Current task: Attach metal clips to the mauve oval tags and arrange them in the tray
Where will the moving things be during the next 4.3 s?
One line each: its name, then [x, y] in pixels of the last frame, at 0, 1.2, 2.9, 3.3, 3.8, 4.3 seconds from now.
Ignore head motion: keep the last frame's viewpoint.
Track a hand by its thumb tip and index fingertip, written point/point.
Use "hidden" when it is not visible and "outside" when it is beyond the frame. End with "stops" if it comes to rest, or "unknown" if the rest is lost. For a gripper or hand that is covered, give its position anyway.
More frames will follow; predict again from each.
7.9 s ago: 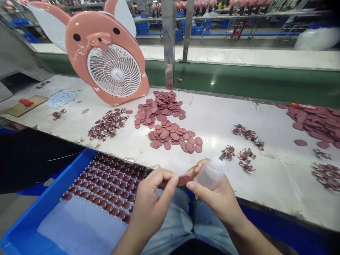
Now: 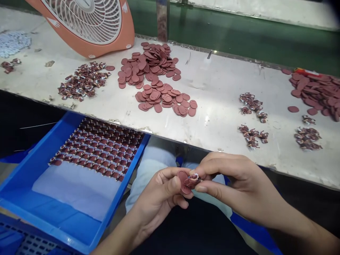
mauve oval tag: [184, 181] [182, 182] [177, 196] [173, 177] [170, 178] [161, 175]
small metal clip: [193, 180] [188, 186] [188, 218] [178, 183] [173, 181] [164, 172]
left hand: [181, 176]/[192, 178] [181, 179]/[188, 180] [182, 209]/[182, 186] [172, 175]/[177, 171] [166, 175]/[177, 176] [153, 169]/[164, 175]
right hand: [195, 184]/[192, 182] [195, 190]/[191, 193] [198, 218]/[184, 219] [181, 185]/[173, 183] [178, 185]/[169, 183] [171, 176]/[162, 169]

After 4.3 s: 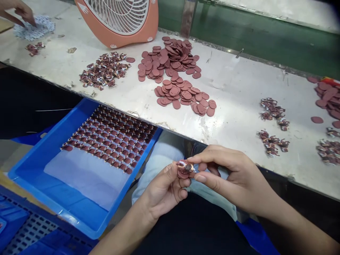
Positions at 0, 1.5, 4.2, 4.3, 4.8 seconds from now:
clear glue bottle with needle tip: [229, 70] hidden [222, 78] [221, 77] [244, 79]
mauve oval tag: [183, 171] [72, 158] [50, 153] stops
small metal clip: [187, 168] [64, 159] [43, 152] stops
left hand: [176, 163]/[184, 171] [64, 156]/[62, 158] [101, 144]/[101, 168] [124, 107]/[121, 134] [170, 104]/[168, 104]
right hand: [195, 172]/[186, 164] [189, 162]/[182, 158] [215, 80]/[216, 78] [213, 81]/[215, 79] [227, 85]/[227, 84]

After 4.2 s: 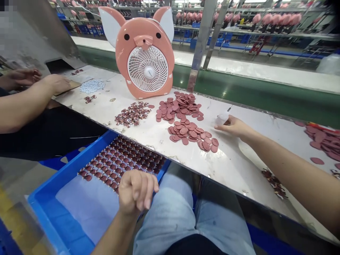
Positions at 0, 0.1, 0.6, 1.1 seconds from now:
clear glue bottle with needle tip: [222, 120] [221, 120] [239, 128] [244, 183]
left hand: [143, 176]/[132, 195] [153, 147]/[147, 166] [182, 141]/[180, 140] [217, 178]/[204, 179]
right hand: [217, 122]/[218, 120] [215, 123]/[216, 120] [225, 131]/[226, 128] [220, 181]/[230, 175]

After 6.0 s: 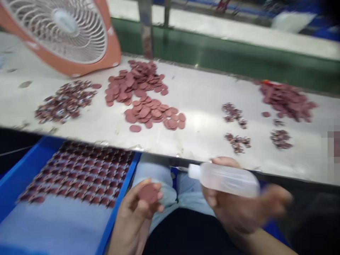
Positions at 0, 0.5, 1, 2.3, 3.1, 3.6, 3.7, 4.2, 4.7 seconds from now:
clear glue bottle with needle tip: [226, 179] [188, 141] [190, 139] stops
mauve oval tag: [148, 195] hidden hidden [154, 211] [156, 207] [153, 206] stops
small metal clip: hidden hidden [243, 149] [159, 204] [158, 208] [157, 205] [157, 205] [154, 208] [154, 213]
right hand: [258, 188]/[203, 162] [185, 147]/[194, 125] [244, 152]/[242, 151] [165, 209]/[157, 211] [165, 210]/[157, 214] [165, 208]/[157, 213] [166, 209]/[157, 213] [163, 210]/[153, 213] [164, 217]/[151, 217]

